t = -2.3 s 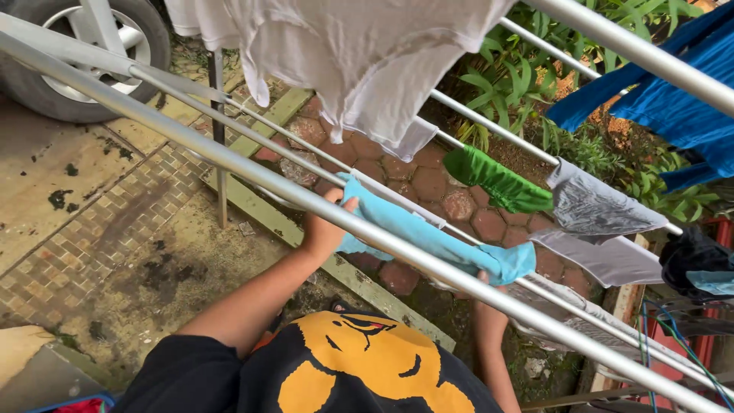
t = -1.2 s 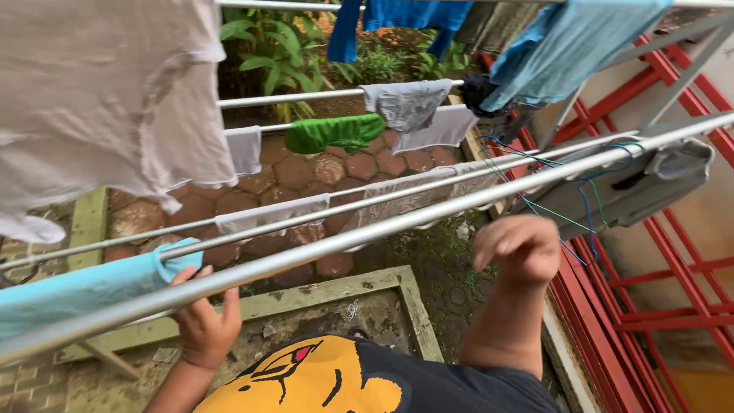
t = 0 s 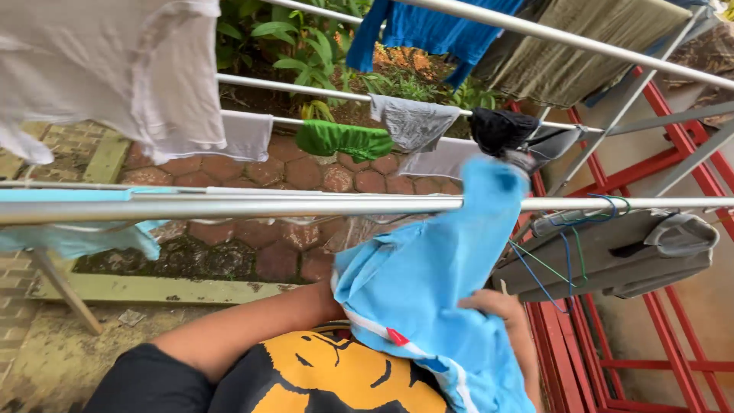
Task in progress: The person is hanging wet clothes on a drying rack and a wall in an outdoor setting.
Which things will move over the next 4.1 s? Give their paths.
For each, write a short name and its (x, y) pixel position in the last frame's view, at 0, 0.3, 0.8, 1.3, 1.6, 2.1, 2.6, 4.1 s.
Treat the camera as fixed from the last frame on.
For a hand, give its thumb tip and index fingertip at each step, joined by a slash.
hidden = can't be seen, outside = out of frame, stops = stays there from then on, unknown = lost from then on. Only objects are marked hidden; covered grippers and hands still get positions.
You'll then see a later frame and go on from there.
light blue child's shirt: (430, 281) (325, 349) (256, 223) (263, 236) (260, 236) (64, 220) stops
small white garment: (252, 193) (252, 193) (252, 193) (252, 193) (252, 193) (252, 193) (252, 193) (247, 297)
white floral-print garment: (373, 227) (373, 227) (373, 227) (373, 227) (373, 227) (373, 227) (373, 227) (415, 165)
left hand: (379, 284)/(384, 252) (308, 317)/(311, 308) (210, 175)/(169, 145) (206, 210)/(197, 216) (184, 221)/(173, 218) (289, 293)/(280, 292) (242, 293)/(226, 296) (254, 280)/(248, 269)
right hand: (445, 326)/(448, 308) (402, 353)/(394, 343) (359, 182)/(357, 186) (356, 186)/(361, 187) (369, 228)/(371, 232) (412, 250)/(408, 257) (340, 249)/(335, 244) (338, 215)/(357, 217)

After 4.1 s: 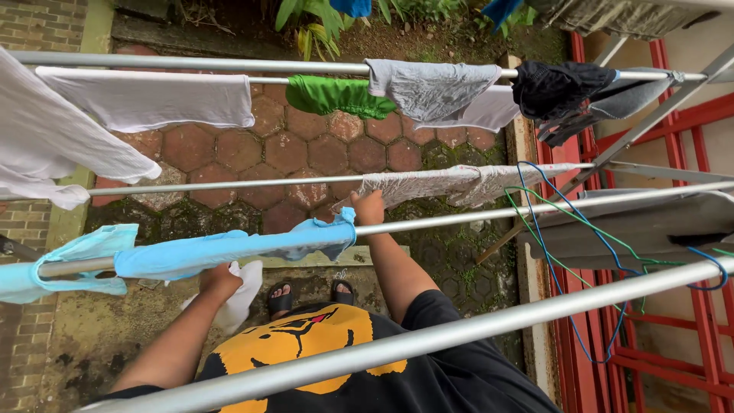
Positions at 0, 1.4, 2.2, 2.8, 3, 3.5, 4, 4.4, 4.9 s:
small white garment: (233, 296) outside outside outside outside hidden outside hidden outside
white floral-print garment: (453, 186) outside outside outside outside outside hidden hidden outside
left hand: (247, 266)/(243, 250) (47, 286)/(35, 268) (109, 264)/(139, 263) outside/(116, 391) outside outside (28, 386)/(8, 346) (50, 375)/(54, 347) (145, 365)/(155, 339)
right hand: (351, 192)/(374, 194) (41, 200)/(48, 195) (173, 311)/(176, 299) (156, 366)/(113, 358) (157, 379)/(128, 361) (178, 350)/(188, 327) (54, 278)/(82, 255) (68, 379)/(33, 345) outside

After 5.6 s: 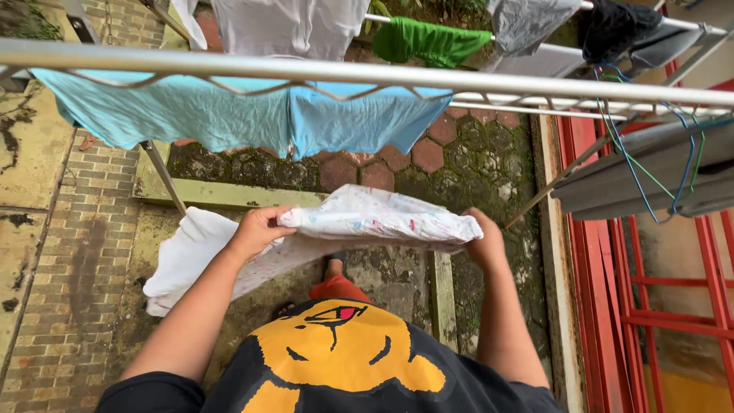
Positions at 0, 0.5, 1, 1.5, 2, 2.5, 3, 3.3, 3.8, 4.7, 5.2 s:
light blue child's shirt: (367, 118) (367, 118) (367, 118) (367, 118) (367, 118) (367, 118) (367, 118) (367, 118) (367, 118) (455, 138) (477, 128)
small white garment: (186, 262) (278, 206) (261, 193) (246, 180) hidden hidden hidden (274, 194) (292, 209) (374, 173) (340, 221)
white floral-print garment: (373, 224) (345, 189) (311, 118) (294, 126) (298, 115) (275, 104) (270, 100) (325, 154) stops
left hand: (293, 227)/(293, 211) (287, 160)/(281, 154) (259, 94)/(251, 86) (235, 95)/(233, 102) (240, 86)/(243, 96) (226, 81)/(227, 89) (215, 55)/(210, 60) (277, 139)/(267, 137) (289, 162)/(277, 162) (376, 122)/(368, 123) (367, 158)/(351, 133)
right hand: (460, 224)/(459, 217) (422, 141)/(418, 132) (363, 70)/(363, 68) (340, 98)/(339, 101) (361, 78)/(357, 81) (334, 76)/(324, 81) (323, 99)/(320, 95) (347, 191)/(345, 184) (360, 166)/(358, 164) (517, 117)/(508, 129) (373, 219)/(364, 178)

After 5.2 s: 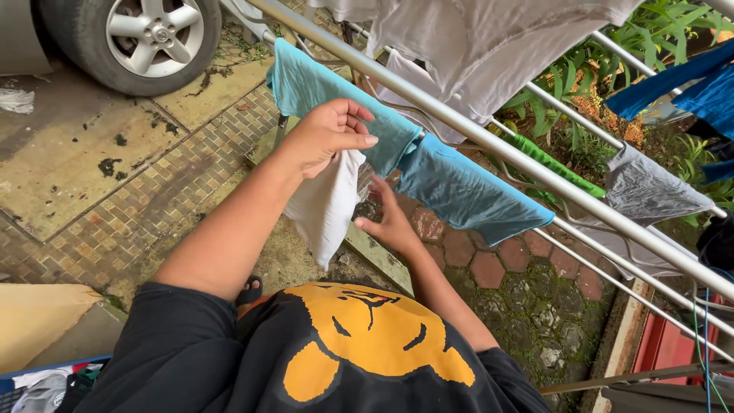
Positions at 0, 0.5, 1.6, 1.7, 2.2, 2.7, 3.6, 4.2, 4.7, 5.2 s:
small white garment: (327, 206) (246, 161) (268, 54) (280, 47) (290, 112) (314, 124) stops
blue and green wire hangers: (705, 344) (705, 344) (705, 344) (705, 344) (705, 344) (705, 344) (705, 344) (655, 400) (485, 296) (442, 195)
left hand: (369, 142)/(368, 119) (203, 141)/(205, 118) outside outside (298, 66)/(292, 43) (376, 214)/(375, 177) (599, 384)/(615, 377) (591, 409)/(599, 397) (501, 391)/(495, 364) outside/(388, 394)
right hand: (356, 222)/(369, 185) (299, 162)/(307, 154) outside outside (329, 16)/outside (453, 269)/(447, 252) outside outside (574, 324)/(570, 330) (460, 142)/(457, 161)

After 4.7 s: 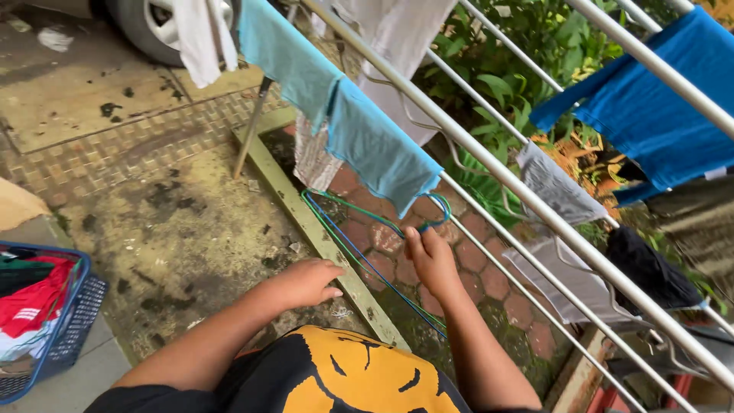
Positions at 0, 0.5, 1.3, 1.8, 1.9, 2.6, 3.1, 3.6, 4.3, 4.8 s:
blue and green wire hangers: (378, 252) (292, 89) (285, 94) (285, 94) (285, 94) hidden hidden hidden hidden hidden
black briefs with green waistband: (21, 273) (21, 273) (21, 273) (21, 273) (21, 273) (21, 273) (21, 273) outside outside (198, 355)
left hand: (338, 299)/(343, 277) (224, 301)/(226, 273) (224, 296)/(219, 273) (232, 313)/(226, 290) (224, 320)/(218, 298) outside outside outside outside (133, 351)/(138, 344)
right hand: (408, 233)/(410, 246) (308, 24)/(310, 48) (410, 101)/(402, 105) (475, 75)/(448, 93) (481, 72)/(466, 82) (198, 291)/(196, 288) (69, 375)/(70, 365) (42, 394)/(27, 391) (51, 361)/(9, 372) (304, 346)/(312, 330)

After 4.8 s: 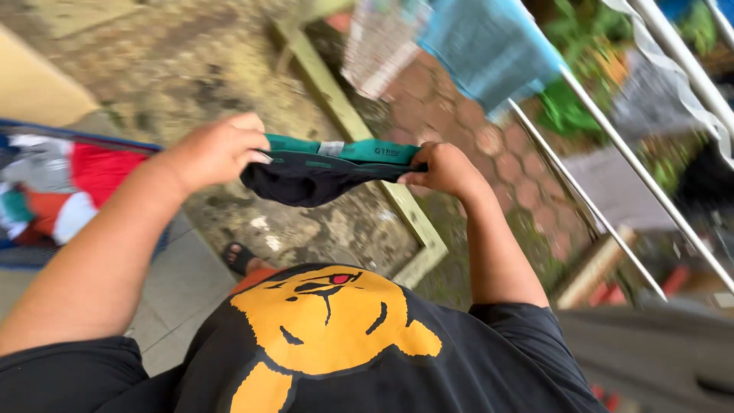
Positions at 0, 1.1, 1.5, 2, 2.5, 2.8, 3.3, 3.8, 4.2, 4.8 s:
black briefs with green waistband: (327, 170) outside (662, 291) (701, 266) outside outside outside outside outside (685, 146)
light grey underwear: (698, 111) (698, 111) (698, 111) (607, 119) outside (608, 44) (618, 59) (619, 81) (605, 91) (607, 64)
left hand: (261, 163)/(266, 156) (646, 243)/(676, 254) (671, 187)/(667, 185) (605, 74)/(595, 74) outside (649, 86)/(646, 80) (638, 88)/(637, 76) (642, 53)/(640, 43) (603, 84)/(602, 70) (664, 123)/(654, 117)
right hand: (408, 186)/(414, 172) (612, 312)/(629, 311) (597, 278)/(591, 276) (662, 266)/(647, 258) (690, 262)/(675, 253) (704, 253)/(688, 245) (718, 221)/(712, 214) (698, 183)/(709, 176) (687, 181)/(697, 173) (674, 131)/(692, 126)

